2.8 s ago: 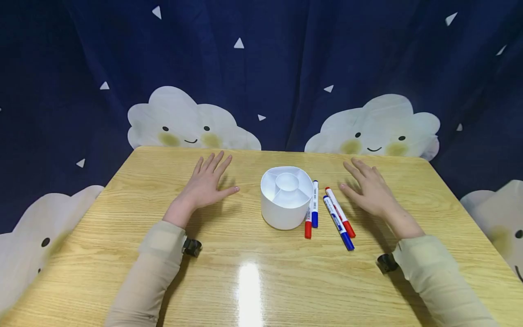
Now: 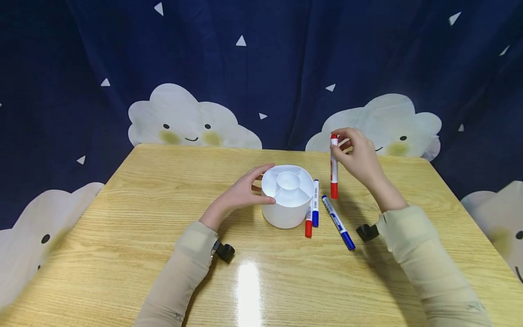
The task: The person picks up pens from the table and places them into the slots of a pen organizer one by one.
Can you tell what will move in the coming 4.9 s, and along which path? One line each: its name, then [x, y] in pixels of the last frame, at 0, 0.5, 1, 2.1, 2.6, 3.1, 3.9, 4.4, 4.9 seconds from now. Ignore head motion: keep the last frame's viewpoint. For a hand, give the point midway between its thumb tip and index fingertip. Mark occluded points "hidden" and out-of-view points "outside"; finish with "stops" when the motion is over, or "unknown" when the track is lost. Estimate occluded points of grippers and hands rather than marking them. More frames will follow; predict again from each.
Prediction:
white marker with red cap: [334, 167] [323, 150] [310, 140] [292, 166] [290, 168] [275, 169] stops
right hand: [334, 140] [331, 120] [321, 115] [294, 147] [292, 157] [301, 153] [321, 181] [325, 200] [328, 192]

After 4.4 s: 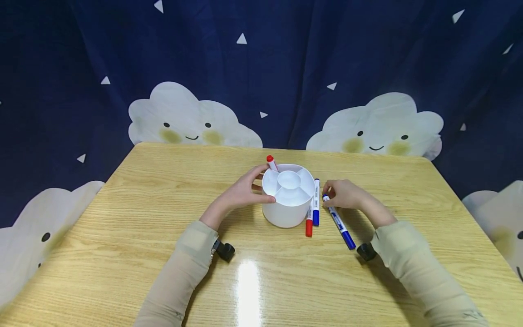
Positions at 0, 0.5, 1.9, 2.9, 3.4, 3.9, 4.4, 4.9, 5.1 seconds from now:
white marker with blue cap: [339, 222] [342, 214] [331, 174] [313, 162] [306, 175] [304, 180] stops
right hand: [326, 199] [328, 191] [326, 145] [320, 134] [312, 151] [310, 159] [317, 156] [316, 174] [317, 177]

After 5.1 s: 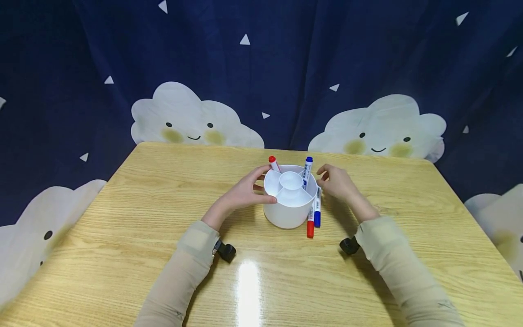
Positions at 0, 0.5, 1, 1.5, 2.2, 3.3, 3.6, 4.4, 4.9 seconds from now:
white marker with blue cap: [317, 203] [317, 203] [320, 204] [324, 200] [326, 196] [329, 174] [324, 163] [303, 153] [295, 165]
right hand: [319, 178] [320, 182] [318, 182] [322, 177] [326, 172] [330, 147] [326, 133] [307, 124] [300, 142]

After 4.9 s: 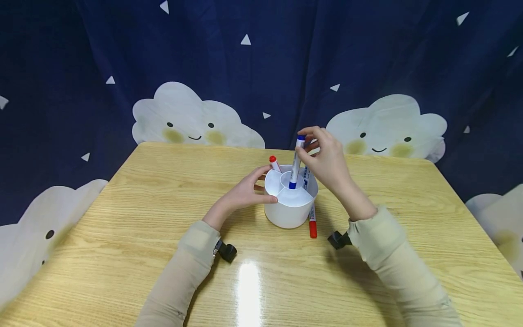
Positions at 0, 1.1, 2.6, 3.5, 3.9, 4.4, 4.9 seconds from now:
white marker with blue cap: [296, 164] [291, 183] stops
white marker with red cap: [312, 213] [312, 213] [312, 213] [314, 213] [320, 214] [323, 209] [328, 198]
right hand: [301, 141] [293, 163] [315, 179] [316, 191] [317, 192] [323, 184] [329, 172]

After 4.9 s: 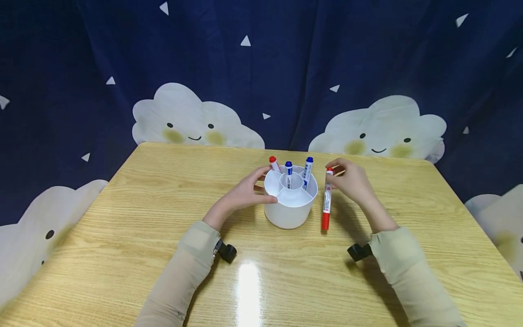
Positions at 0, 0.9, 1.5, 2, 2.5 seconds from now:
white marker with red cap: [327, 199] [329, 177] [318, 170] [308, 181] [300, 194]
right hand: [329, 172] [335, 145] [330, 139] [318, 155] [310, 172]

